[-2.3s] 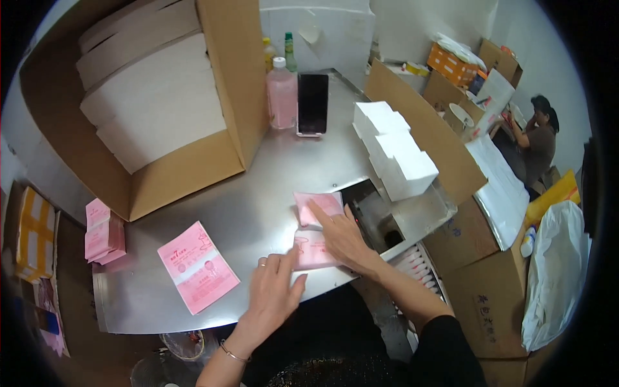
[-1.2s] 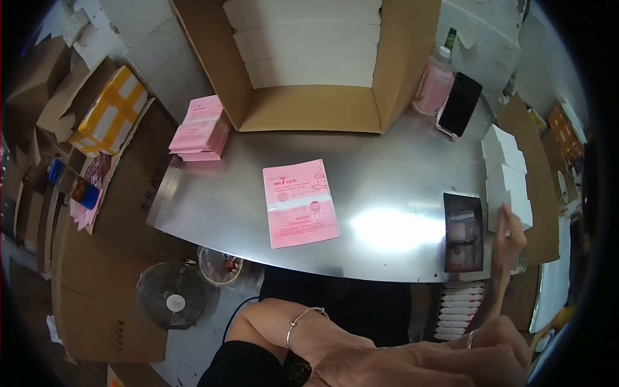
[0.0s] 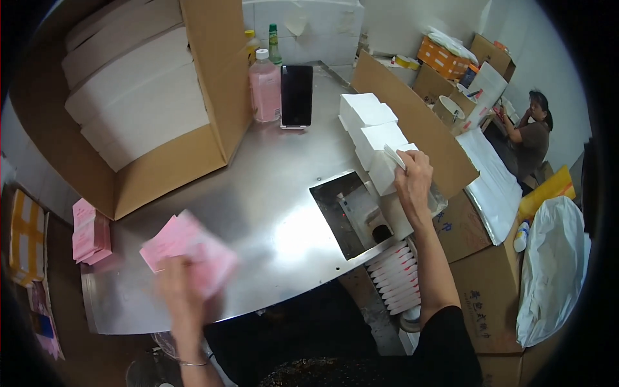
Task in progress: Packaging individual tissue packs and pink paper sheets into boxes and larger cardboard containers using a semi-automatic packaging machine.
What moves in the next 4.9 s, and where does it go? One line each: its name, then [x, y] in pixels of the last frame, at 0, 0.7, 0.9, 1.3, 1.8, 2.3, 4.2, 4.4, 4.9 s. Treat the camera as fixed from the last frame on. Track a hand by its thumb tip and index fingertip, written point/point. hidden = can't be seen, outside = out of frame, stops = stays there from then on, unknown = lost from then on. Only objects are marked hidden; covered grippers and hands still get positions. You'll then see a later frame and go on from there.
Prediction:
pink printed wrapper: [201, 253] [277, 248] [287, 245] [304, 249] [304, 250] [305, 250] hidden hidden hidden
pink printed wrapper: hidden [180, 263] [180, 263] [180, 263] [180, 263] [180, 263] [295, 246] [275, 254] [296, 250]
folded white tissues: [397, 158] [273, 233] [283, 248] [314, 262] [315, 263] [316, 262] hidden hidden hidden
folded white tissues: hidden hidden [405, 159] [392, 163] [403, 159] [369, 177] hidden hidden hidden
left hand: [206, 276]/[205, 268] [285, 266]/[276, 240] [298, 264]/[281, 239] [304, 273]/[302, 253] [301, 277]/[302, 253] [301, 277]/[299, 252] [303, 275]/[292, 242] [291, 271]/[282, 239] [293, 267]/[279, 248]
right hand: [400, 167]/[399, 153] [361, 196]/[360, 185] [392, 172]/[394, 164] [392, 181]/[386, 161] [389, 171]/[392, 160] [373, 201]/[368, 186] [308, 256]/[299, 238] [311, 256]/[306, 242] [399, 180]/[398, 162]

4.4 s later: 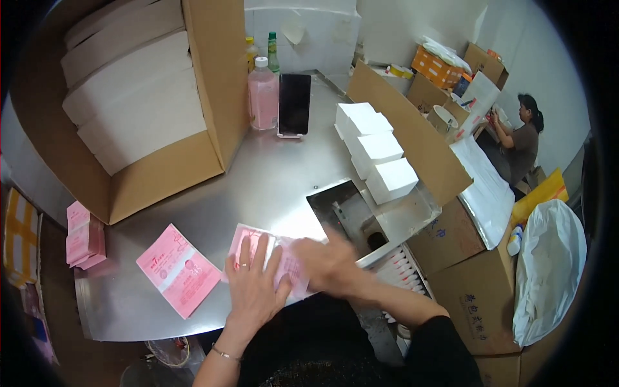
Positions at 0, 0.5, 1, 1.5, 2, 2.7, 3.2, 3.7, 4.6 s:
pink printed wrapper: [269, 261] [290, 257] [306, 231] [357, 230] [357, 230] hidden hidden hidden hidden
pink printed wrapper: [179, 270] [179, 270] [179, 270] [180, 266] [282, 251] [294, 248] [288, 254] [303, 261] [359, 223]
folded white tissues: [396, 174] [396, 171] [307, 207] hidden hidden hidden hidden hidden hidden
folded white tissues: hidden hidden [394, 176] [396, 174] [393, 171] [295, 273] [284, 254] [310, 280] hidden
folded white tissues: hidden hidden hidden hidden hidden [390, 179] [392, 175] [311, 251] hidden
left hand: [285, 278]/[275, 247] [287, 274]/[273, 256] [285, 287]/[283, 259] [177, 290]/[173, 278] [276, 278]/[287, 260] [291, 286]/[279, 248] [303, 275]/[287, 250] [302, 279]/[291, 258] [183, 284]/[184, 272]
right hand: [305, 263]/[300, 250] [392, 187]/[390, 169] [307, 233]/[305, 225] [381, 186]/[385, 182] [385, 182]/[386, 182] [300, 298]/[291, 287] [379, 187]/[381, 181] [326, 265]/[315, 252] [378, 186]/[383, 184]

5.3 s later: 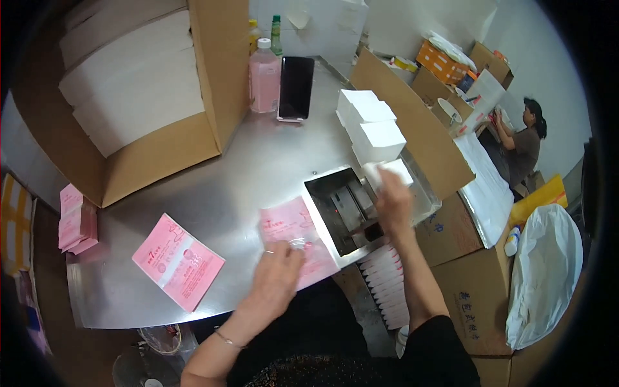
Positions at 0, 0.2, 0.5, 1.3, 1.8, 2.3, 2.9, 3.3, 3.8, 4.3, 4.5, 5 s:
pink printed wrapper: [296, 242] [290, 237] [279, 241] [299, 237] [337, 222] [363, 218] hidden hidden hidden hidden hidden hidden
pink printed wrapper: [179, 262] [179, 262] [179, 262] [179, 262] [179, 262] [291, 244] [302, 242] [286, 242] [312, 242] stops
folded white tissues: [377, 174] [295, 265] [275, 232] hidden hidden hidden hidden hidden hidden hidden hidden hidden
folded white tissues: hidden [394, 176] [394, 176] [303, 261] hidden hidden hidden hidden hidden hidden hidden hidden
folded white tissues: hidden hidden hidden [396, 178] [396, 178] [400, 175] [296, 263] [281, 232] [314, 264] [322, 263] stops
folded white tissues: hidden hidden hidden hidden hidden hidden [396, 179] [396, 179] [403, 178] [398, 176] [397, 178] [354, 200]
left hand: [296, 274]/[296, 258] [285, 274]/[273, 236] [281, 261]/[277, 228] [290, 267]/[289, 228] [226, 286]/[224, 271] [278, 273]/[293, 253] [292, 274]/[286, 243] [289, 262]/[281, 230] [303, 261]/[291, 241] [305, 268]/[307, 246] [305, 270]/[306, 246] [304, 273]/[304, 245]
right hand: [378, 190]/[377, 171] [299, 274]/[289, 259] [322, 237]/[317, 226] [307, 283]/[296, 267] [347, 213]/[349, 212] [393, 181]/[393, 180] [309, 271]/[301, 259] [333, 227]/[331, 213] [399, 185]/[397, 178] [387, 186]/[390, 176] [384, 187]/[388, 180] [361, 219]/[355, 202]

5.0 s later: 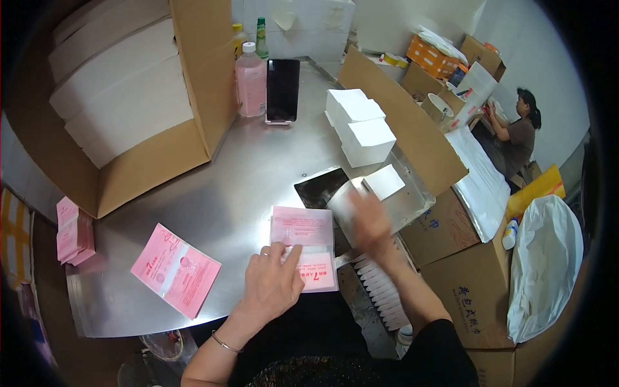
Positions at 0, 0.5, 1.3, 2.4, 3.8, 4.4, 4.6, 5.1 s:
pink printed wrapper: [304, 249] [331, 208] [363, 232] hidden hidden hidden hidden hidden
pink printed wrapper: [176, 270] [176, 270] [272, 244] [289, 240] [283, 245] [347, 211] [347, 211] hidden
pink printed wrapper: hidden hidden [173, 266] [173, 266] [173, 266] [173, 266] [175, 264] [260, 247]
folded white tissues: [384, 181] [384, 181] [387, 179] [283, 237] hidden hidden hidden hidden
folded white tissues: hidden hidden hidden [384, 187] [286, 268] hidden hidden hidden
stack of white tissues: [368, 142] [368, 142] [368, 142] [368, 142] [368, 142] [367, 142] [370, 153] [390, 173]
left hand: [298, 275]/[297, 248] [273, 294]/[278, 273] [272, 270]/[277, 258] [300, 259]/[285, 231] [290, 280]/[283, 243] [213, 291]/[212, 276] [179, 290]/[171, 276] [248, 275]/[253, 249]
right hand: [354, 219]/[347, 202] [330, 214]/[330, 208] [385, 187]/[384, 178] [379, 196]/[383, 195] [295, 271]/[285, 252] [354, 164]/[362, 150] [362, 165]/[374, 146] [381, 174]/[385, 172]

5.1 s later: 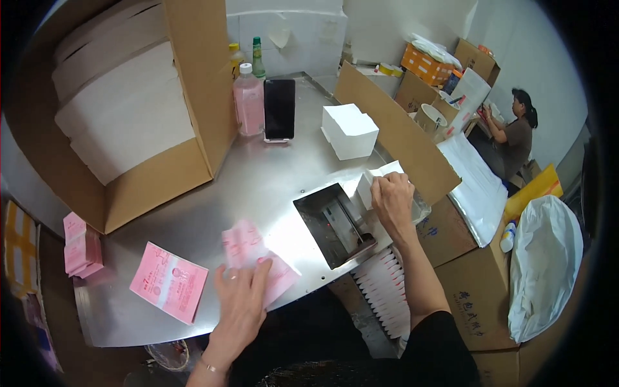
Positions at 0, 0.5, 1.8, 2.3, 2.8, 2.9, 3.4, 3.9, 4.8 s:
pink printed wrapper: [259, 261] [290, 256] [292, 262] [291, 262] [287, 246] [296, 228] [345, 229] [345, 229] hidden
pink printed wrapper: [169, 282] [169, 282] [169, 282] [169, 282] [169, 282] [169, 282] [171, 278] [279, 252] [285, 261]
folded white tissues: [386, 172] [287, 285] [302, 278] [302, 278] [292, 272] [291, 248] hidden hidden hidden
folded white tissues: hidden [386, 180] [389, 172] [388, 172] [282, 226] [295, 207] hidden hidden hidden
folded white tissues: hidden hidden hidden hidden [389, 176] [389, 176] [391, 176] [280, 276] [286, 274]
left hand: [249, 288]/[252, 264] [285, 291]/[272, 260] [292, 284]/[288, 263] [292, 283]/[286, 261] [284, 284]/[281, 245] [268, 286]/[267, 251] [176, 301]/[171, 289] [282, 293]/[277, 262] [291, 278]/[274, 257]
right hand: [374, 187]/[377, 184] [300, 290]/[286, 276] [385, 182]/[388, 168] [381, 182]/[383, 173] [287, 250]/[280, 237] [298, 235]/[293, 225] [376, 185]/[381, 182] [306, 285]/[293, 270] [381, 191]/[378, 178]

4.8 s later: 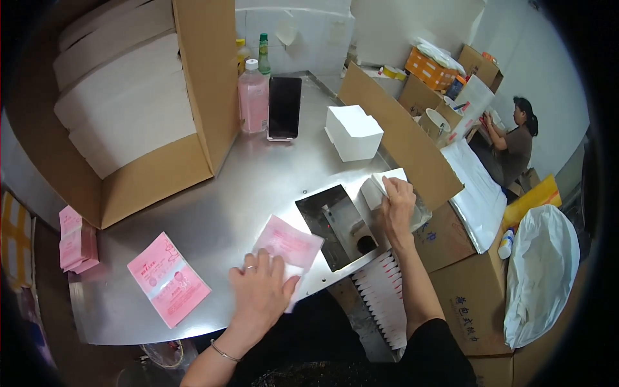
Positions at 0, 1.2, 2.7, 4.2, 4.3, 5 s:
pink printed wrapper: [285, 261] [350, 229] hidden hidden hidden hidden
pink printed wrapper: [169, 280] [211, 257] [285, 251] [330, 236] [328, 232] hidden
pink printed wrapper: hidden [169, 282] [169, 282] [169, 282] [169, 282] [292, 260]
folded white tissues: hidden [388, 183] [280, 254] hidden hidden hidden
folded white tissues: hidden hidden hidden [386, 191] [386, 191] [327, 216]
left hand: [291, 280]/[275, 258] [220, 290]/[221, 278] [295, 275]/[279, 251] [232, 299]/[234, 292] [215, 299]/[214, 292] [286, 290]/[288, 263]
right hand: [383, 195]/[382, 181] [377, 193]/[378, 185] [373, 195]/[377, 187] [338, 233]/[343, 237] [343, 227]/[349, 228] [340, 241]/[334, 227]

